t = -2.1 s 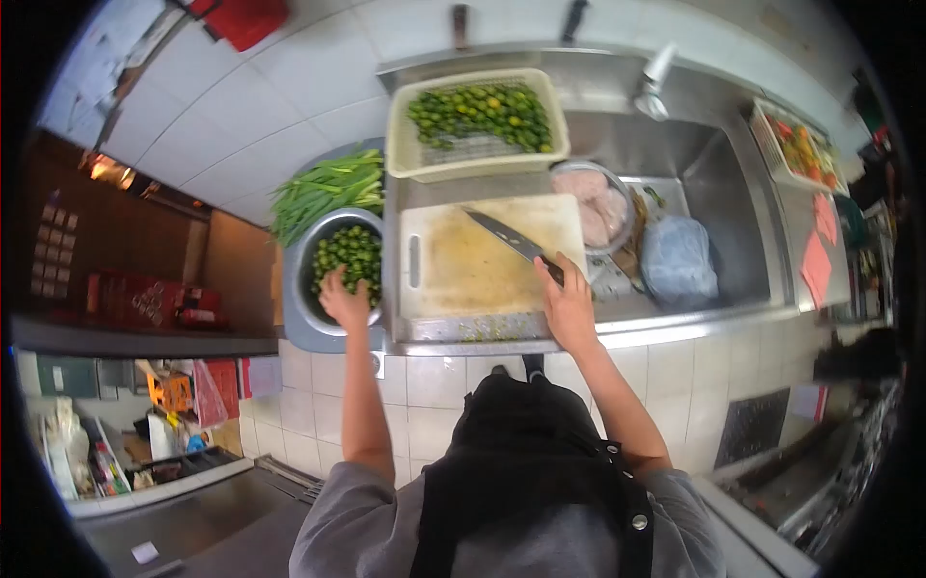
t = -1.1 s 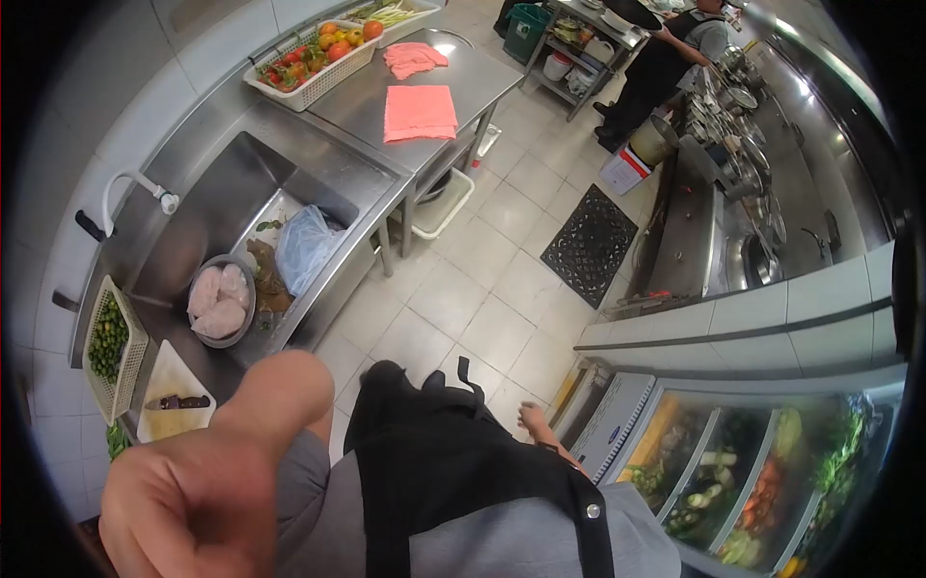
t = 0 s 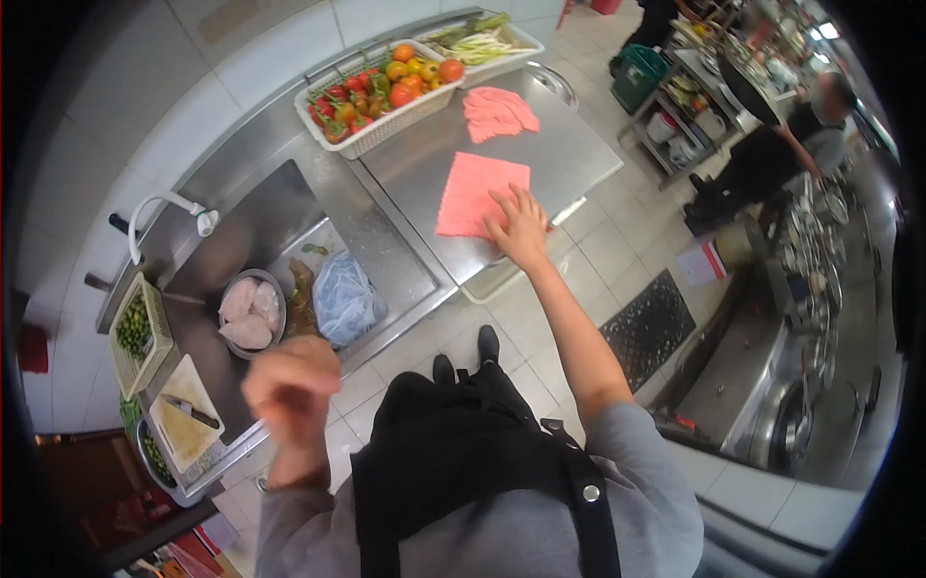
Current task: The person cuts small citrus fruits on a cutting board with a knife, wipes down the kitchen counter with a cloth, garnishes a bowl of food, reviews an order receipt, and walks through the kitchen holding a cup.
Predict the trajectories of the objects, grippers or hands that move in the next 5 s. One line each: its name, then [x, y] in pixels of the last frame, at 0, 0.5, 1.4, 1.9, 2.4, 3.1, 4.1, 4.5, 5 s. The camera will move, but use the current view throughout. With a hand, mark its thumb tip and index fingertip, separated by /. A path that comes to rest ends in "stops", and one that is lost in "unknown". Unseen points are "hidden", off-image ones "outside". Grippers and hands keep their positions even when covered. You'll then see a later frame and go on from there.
pink cleaning cloth: [482, 195] [545, 169] [497, 190] [542, 161] [542, 161] [542, 161] [542, 161] [533, 158] [536, 95]
pink cleaning cloth: [499, 113] [499, 113] [499, 113] [494, 113] [494, 118] [460, 111] [422, 192] [420, 193] [426, 201]
left hand: [250, 423]/[316, 389] [323, 344]/[339, 346] [383, 248]/[392, 250] [481, 182]/[483, 183] [477, 101]/[477, 87] [363, 156]/[367, 140] [388, 239]/[379, 218] [445, 196]/[434, 176] unknown
right hand: [490, 219]/[498, 191] [520, 157]/[528, 142] [476, 201]/[471, 173] [508, 118]/[510, 108] [500, 77]/[493, 70] [564, 67]/[555, 62] [444, 165]/[444, 149] [502, 169]/[505, 143] [519, 96]/[521, 80]

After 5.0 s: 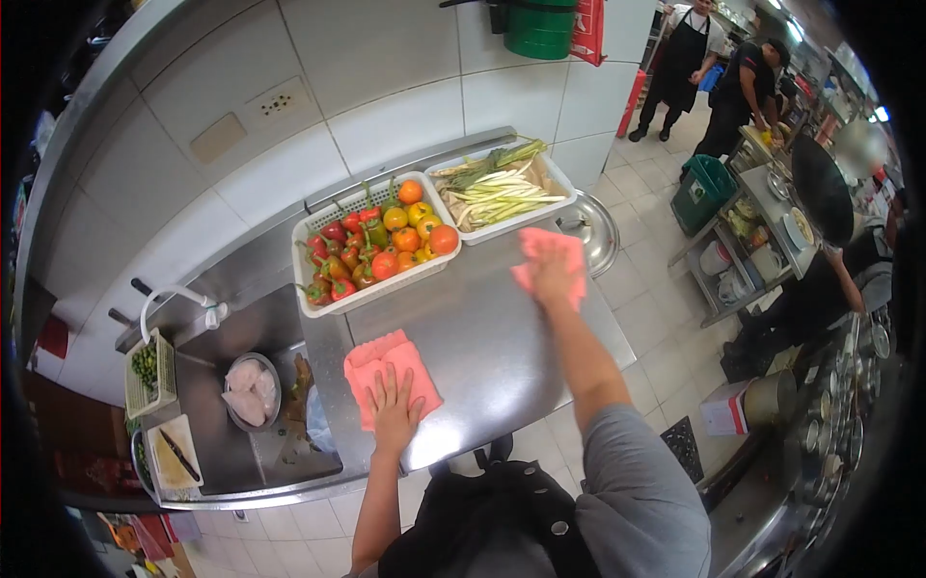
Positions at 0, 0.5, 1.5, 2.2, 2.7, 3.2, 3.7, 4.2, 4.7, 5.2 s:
pink cleaning cloth: [551, 266] [624, 446] hidden [545, 499] [540, 509] [534, 444] [374, 451] [452, 454] [685, 431] [732, 331]
pink cleaning cloth: [368, 406] [367, 422] [344, 453] [375, 452] [392, 426] [330, 464] [339, 490] [447, 487] [729, 428] [767, 322]
right hand: [532, 263]/[540, 241] [625, 411]/[620, 407] [521, 494]/[532, 488] [534, 479]/[536, 476] [530, 493]/[526, 489] [580, 435]/[561, 417] [367, 523]/[338, 455] [579, 427]/[549, 401] [688, 418]/[704, 398] [724, 338]/[734, 314]

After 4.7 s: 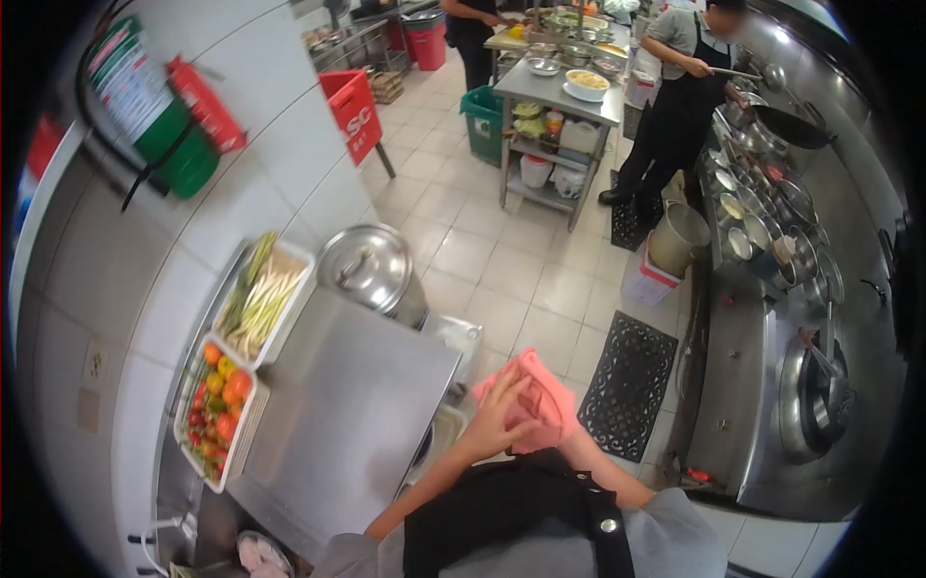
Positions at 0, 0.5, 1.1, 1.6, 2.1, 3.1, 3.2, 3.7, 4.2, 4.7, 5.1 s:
pink cleaning cloth: [530, 400] [529, 262] [522, 119] [538, 97] [548, 106] [418, 127] [416, 142] [406, 131] [395, 120] [444, 88] [516, 74]
pink cleaning cloth: [527, 405] [529, 264] [522, 120] [538, 98] [548, 106] [418, 127] [416, 142] [406, 131] [395, 120] [444, 88] [516, 74]
left hand: [537, 422]/[528, 373] [516, 245]/[534, 240] [520, 110]/[521, 99] [547, 81]/[548, 85] [563, 88]/[564, 92] [433, 116]/[432, 120] [427, 129]/[425, 135] [409, 139]/[405, 145] [409, 110]/[408, 115] [460, 82]/[461, 84] [541, 66]/[547, 71]
right hand: [525, 385]/[534, 351] [526, 272]/[526, 237] [585, 121]/[585, 125] [610, 94]/[608, 100] [605, 88]/[599, 94] [539, 158]/[538, 164] [527, 130]/[526, 137] [487, 65]/[488, 70] [490, 98]/[492, 103] [495, 150]/[495, 155] [596, 85]/[602, 93]

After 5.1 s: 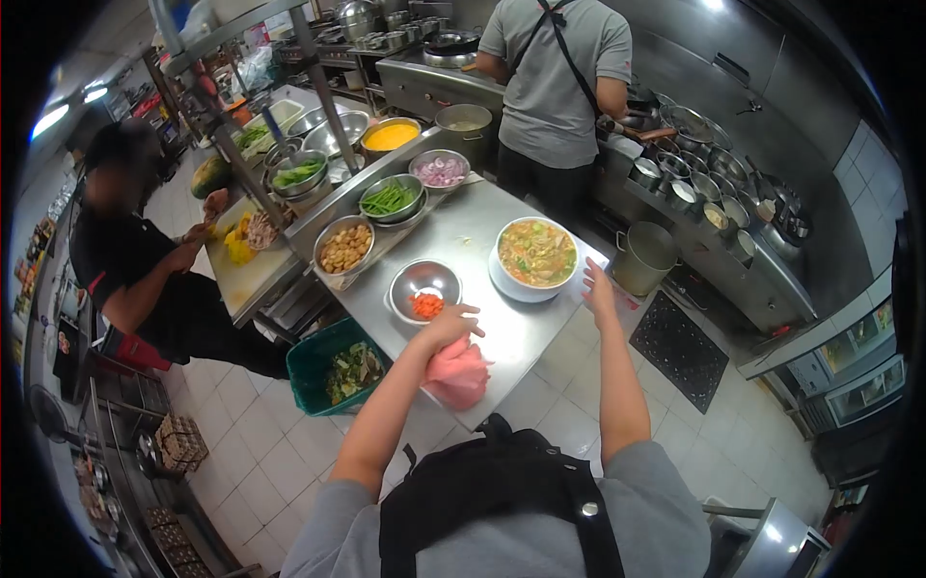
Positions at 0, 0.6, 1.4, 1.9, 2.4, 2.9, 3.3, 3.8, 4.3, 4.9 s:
pink cleaning cloth: [457, 374] [488, 343] [489, 341] [500, 345] [369, 487] [251, 534] [182, 502] [127, 443] [105, 363] [102, 299]
pink cleaning cloth: [457, 374] [488, 343] [489, 341] [500, 345] [369, 487] [251, 534] [182, 502] [127, 443] [105, 363] [102, 299]
white bowl of noodle soup with underplate: [535, 257] [534, 258] [532, 256] [533, 262] [364, 392] [200, 471] [144, 458] [105, 408] [99, 333] [101, 273]
left hand: [473, 316]/[476, 308] [498, 277]/[489, 274] [500, 279]/[493, 268] [496, 294]/[486, 277] [338, 436]/[323, 416] [217, 509]/[209, 501] [160, 489]/[155, 487] [114, 431]/[111, 432] [99, 352]/[98, 349] [100, 290]/[99, 287]
right hand: [596, 262]/[587, 256] [578, 236]/[565, 234] [577, 236]/[564, 235] [585, 240]/[573, 236] [407, 356]/[400, 353] [191, 432]/[195, 428] [132, 419]/[138, 421] [101, 375]/[105, 380] [102, 308]/[105, 311] [104, 253]/[106, 255]

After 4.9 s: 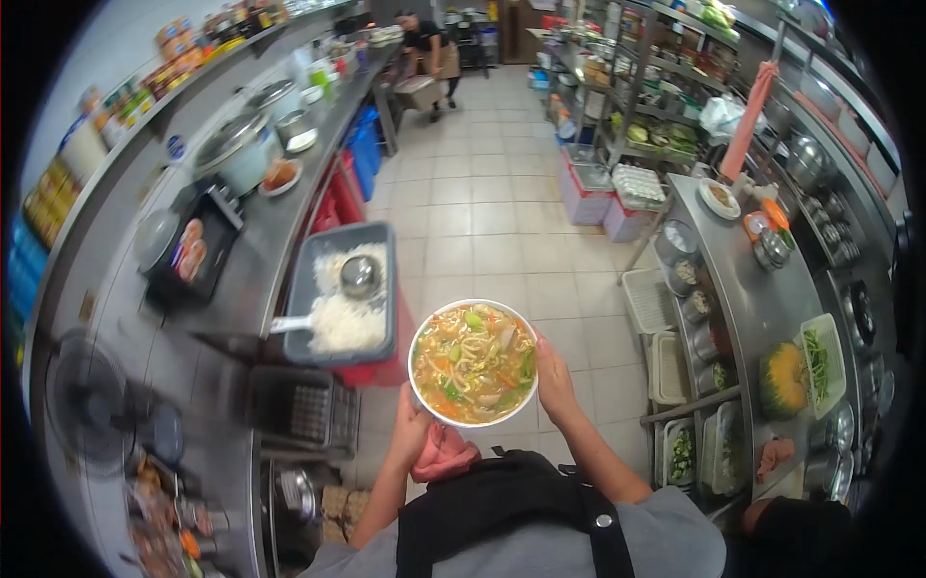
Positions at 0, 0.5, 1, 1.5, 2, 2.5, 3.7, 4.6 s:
pink cleaning cloth: [444, 452] [478, 245] [478, 136] [465, 93] [424, 71] [410, 60] [396, 57] [386, 55]
pink cleaning cloth: [444, 452] [478, 244] [478, 134] [465, 91] [424, 68] [409, 57] [396, 55] [385, 50]
white bowl of noodle soup with underplate: [475, 363] [510, 183] [501, 103] [477, 71] [433, 53] [412, 45] [394, 46] [377, 43]
left hand: [432, 397]/[422, 370] [475, 206]/[469, 195] [478, 116]/[473, 114] [461, 81]/[458, 81] [421, 63]/[419, 62] [403, 54]/[400, 53] [390, 53]/[387, 54] [372, 51]/[370, 53]
right hand: [542, 334]/[526, 320] [553, 167]/[544, 169] [531, 92]/[526, 97] [498, 61]/[495, 67] [450, 44]/[448, 50] [424, 36]/[422, 41] [401, 36]/[399, 40] [381, 38]/[379, 42]

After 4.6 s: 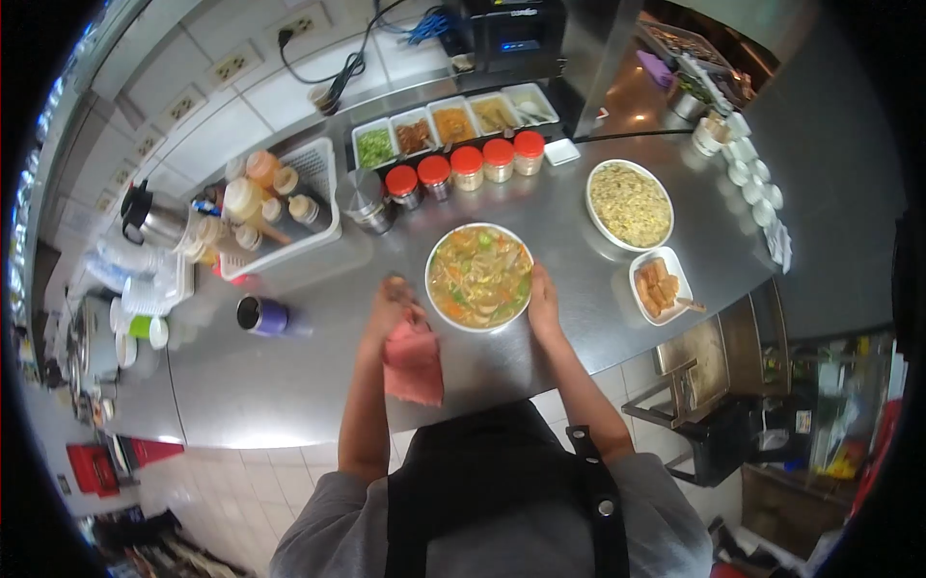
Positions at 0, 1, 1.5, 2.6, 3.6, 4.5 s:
pink cleaning cloth: [414, 361] [375, 345] stops
pink cleaning cloth: [414, 361] [398, 343] [500, 349] [542, 271] [360, 278] [315, 312]
left hand: [407, 288]/[401, 277] [435, 318]/[431, 308] [506, 359]/[515, 338] [391, 363]/[398, 357] [363, 314]/[353, 284] [451, 313]/[445, 307]
right hand: [535, 266]/[524, 256] [532, 305]/[524, 299] [546, 333]/[544, 321] [500, 209]/[498, 204] [350, 256]/[354, 244] [402, 133]/[412, 132]

